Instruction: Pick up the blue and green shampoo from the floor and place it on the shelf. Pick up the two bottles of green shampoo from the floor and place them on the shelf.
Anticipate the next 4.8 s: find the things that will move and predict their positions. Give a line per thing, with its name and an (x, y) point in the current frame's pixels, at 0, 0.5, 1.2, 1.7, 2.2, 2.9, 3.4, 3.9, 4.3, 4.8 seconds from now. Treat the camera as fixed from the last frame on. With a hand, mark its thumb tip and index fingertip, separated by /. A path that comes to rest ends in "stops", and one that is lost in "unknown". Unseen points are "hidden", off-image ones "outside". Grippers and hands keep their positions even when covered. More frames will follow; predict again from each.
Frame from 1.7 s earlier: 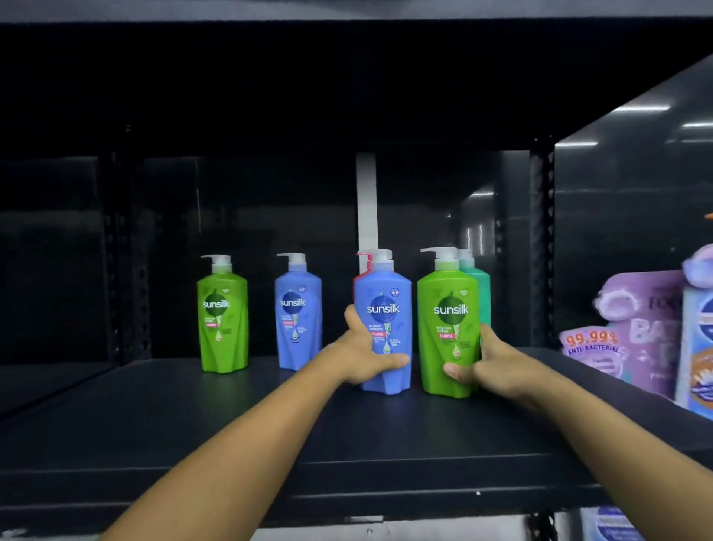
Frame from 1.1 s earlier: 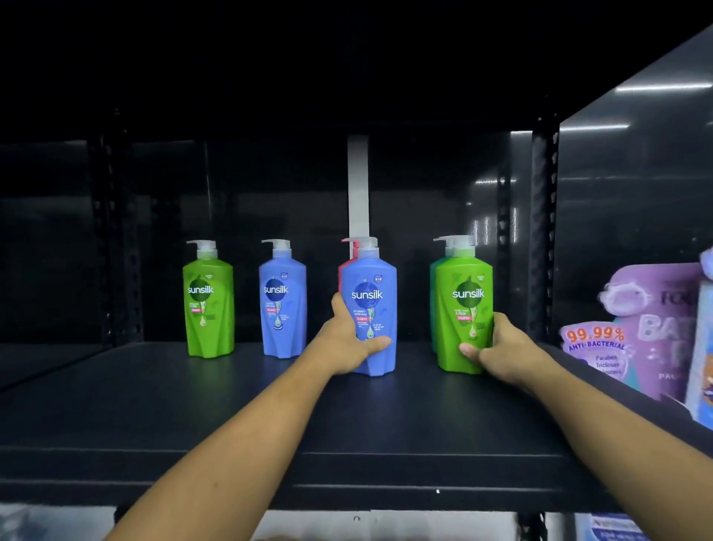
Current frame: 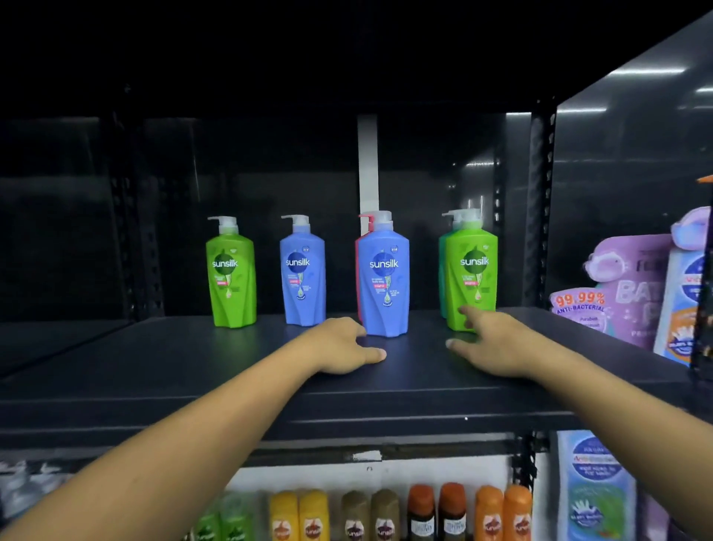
left hand: (385, 352)/(364, 345) (342, 454)/(346, 411) outside outside outside outside outside outside outside outside
right hand: (449, 341)/(464, 311) (362, 489)/(357, 410) outside outside outside outside outside outside outside outside

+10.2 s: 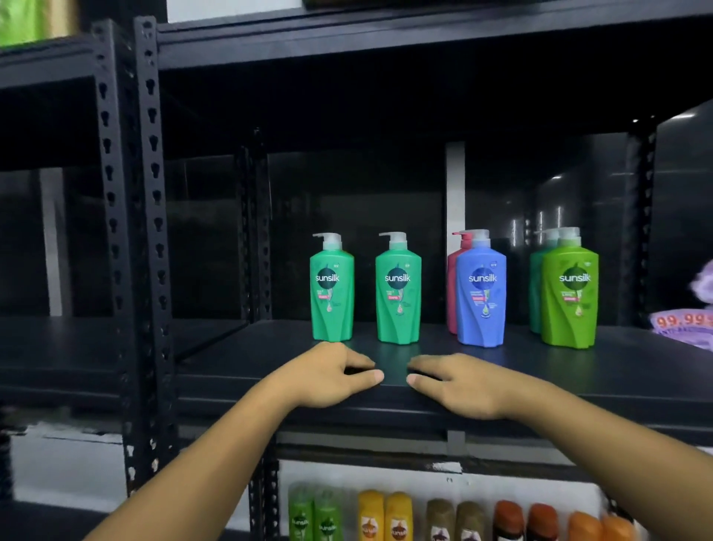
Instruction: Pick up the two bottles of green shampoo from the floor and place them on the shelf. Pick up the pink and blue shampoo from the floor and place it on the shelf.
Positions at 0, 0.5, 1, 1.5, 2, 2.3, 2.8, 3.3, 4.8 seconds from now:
left hand: (382, 374)/(377, 365) (427, 500)/(430, 463) outside outside outside outside outside outside outside
right hand: (409, 377)/(413, 377) (443, 512)/(425, 446) outside outside outside outside outside outside outside

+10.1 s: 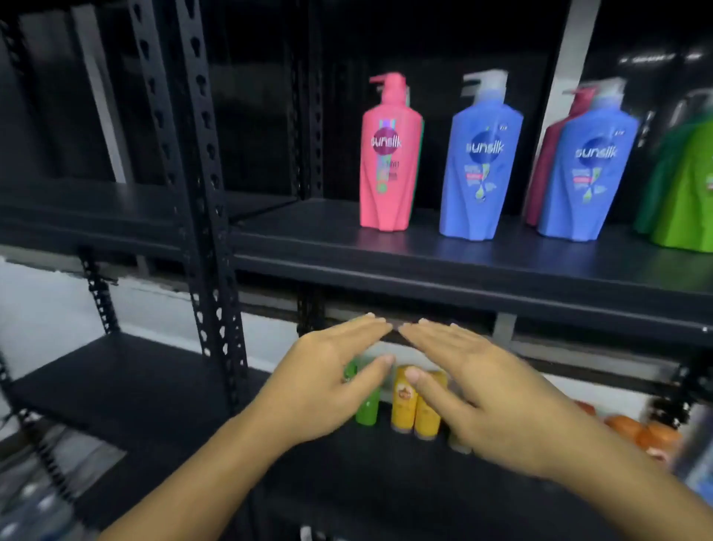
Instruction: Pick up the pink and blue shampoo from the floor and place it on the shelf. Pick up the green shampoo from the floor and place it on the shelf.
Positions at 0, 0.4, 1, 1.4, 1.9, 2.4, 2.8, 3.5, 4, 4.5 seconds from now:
lime green pump shampoo bottle: hidden hidden outside outside outside outside outside outside (427, 513) (581, 297)
left hand: (389, 357)/(392, 319) outside outside outside outside outside outside outside outside/(413, 466) (573, 372)/(554, 256)
right hand: (408, 369)/(391, 322) outside outside outside outside outside outside outside (405, 472)/(453, 423) (548, 255)/(636, 186)

